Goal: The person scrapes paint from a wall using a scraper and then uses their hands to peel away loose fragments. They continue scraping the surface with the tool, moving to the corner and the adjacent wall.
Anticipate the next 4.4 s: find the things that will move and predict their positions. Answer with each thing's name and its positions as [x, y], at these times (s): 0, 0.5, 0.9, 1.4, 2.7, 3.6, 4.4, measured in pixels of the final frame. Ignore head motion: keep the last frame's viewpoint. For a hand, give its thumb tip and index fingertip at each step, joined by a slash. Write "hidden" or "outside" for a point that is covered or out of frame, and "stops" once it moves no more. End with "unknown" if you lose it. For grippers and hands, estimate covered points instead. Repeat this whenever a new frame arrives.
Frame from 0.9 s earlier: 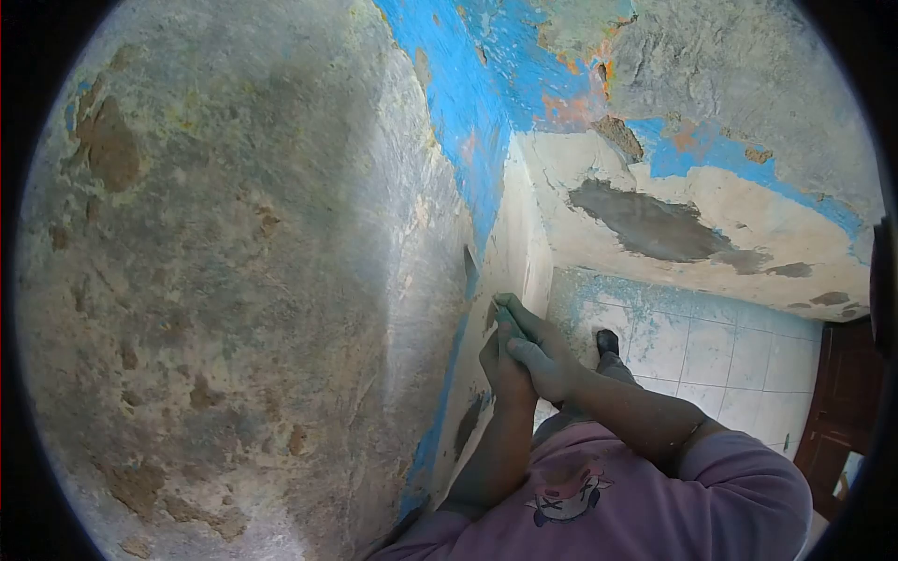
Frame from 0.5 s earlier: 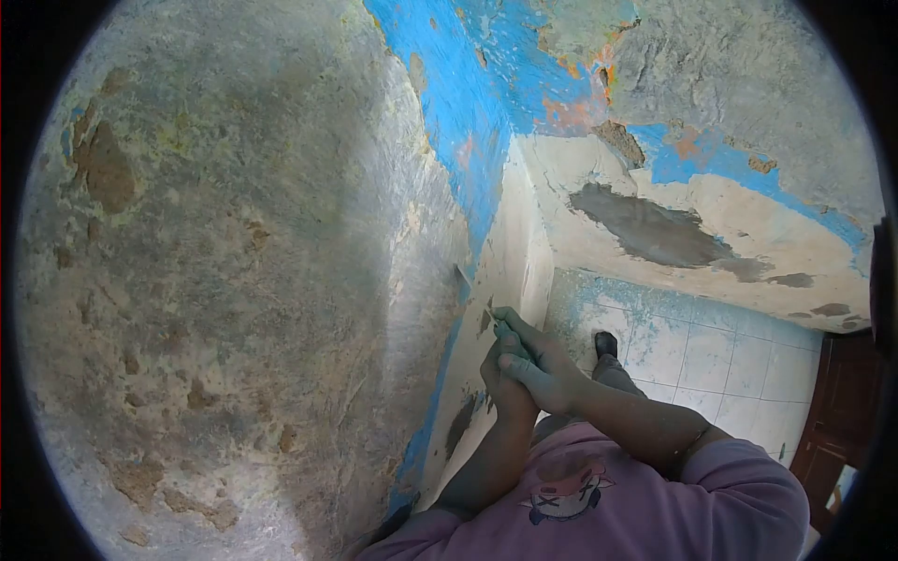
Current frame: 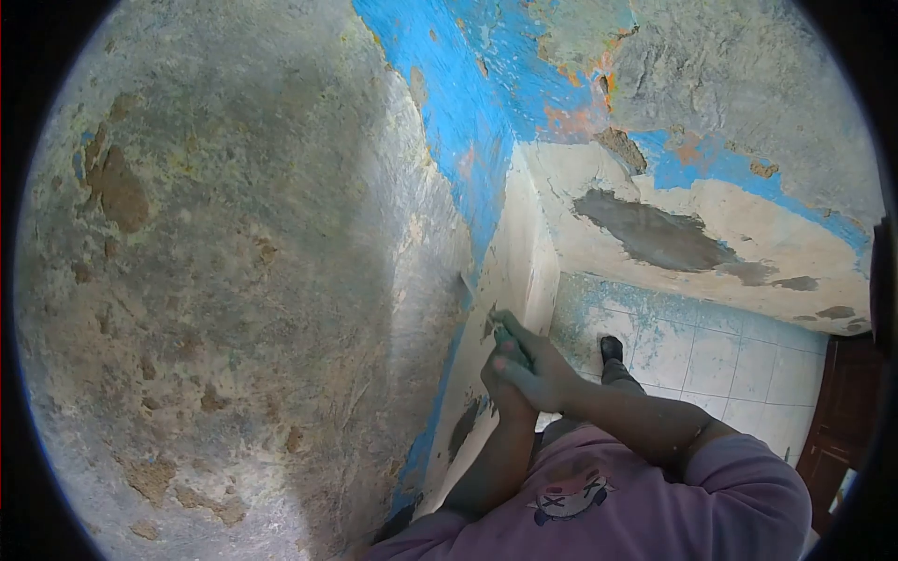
metal paint scraper with green handle: [491, 321] [527, 344] [527, 308] [517, 272] [504, 261] [516, 266] [544, 322]
left hand: [511, 341]/[527, 319] [537, 334]/[547, 335] [521, 290]/[538, 297] [510, 258]/[528, 250] [474, 237]/[506, 217] [491, 241]/[520, 239] [546, 296]/[569, 302]
right hand: [500, 368]/[501, 315] [567, 382]/[546, 338] [564, 345]/[541, 303] [539, 282]/[524, 261] [522, 271]/[510, 256] [535, 278]/[517, 259] [587, 383]/[558, 330]

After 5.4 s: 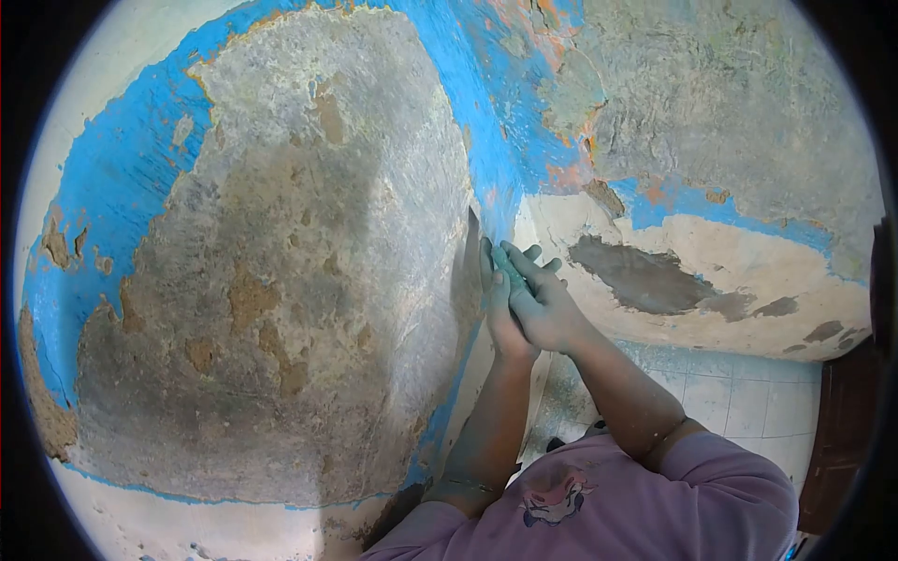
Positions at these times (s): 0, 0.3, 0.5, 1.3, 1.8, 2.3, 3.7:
metal paint scraper with green handle: [497, 255] [494, 246] [498, 242] [494, 223] [496, 177] [459, 36] [437, 10]
left hand: [491, 272]/[501, 234] [493, 262]/[497, 233] [498, 268]/[495, 235] [493, 247]/[495, 221] [551, 202]/[488, 173] [465, 41]/[478, 33] [459, 28]/[474, 16]
right hand: [511, 289]/[505, 242] [514, 283]/[506, 241] [519, 279]/[508, 245] [509, 258]/[506, 222] [559, 235]/[509, 186] [502, 68]/[473, 35] [483, 41]/[451, 13]

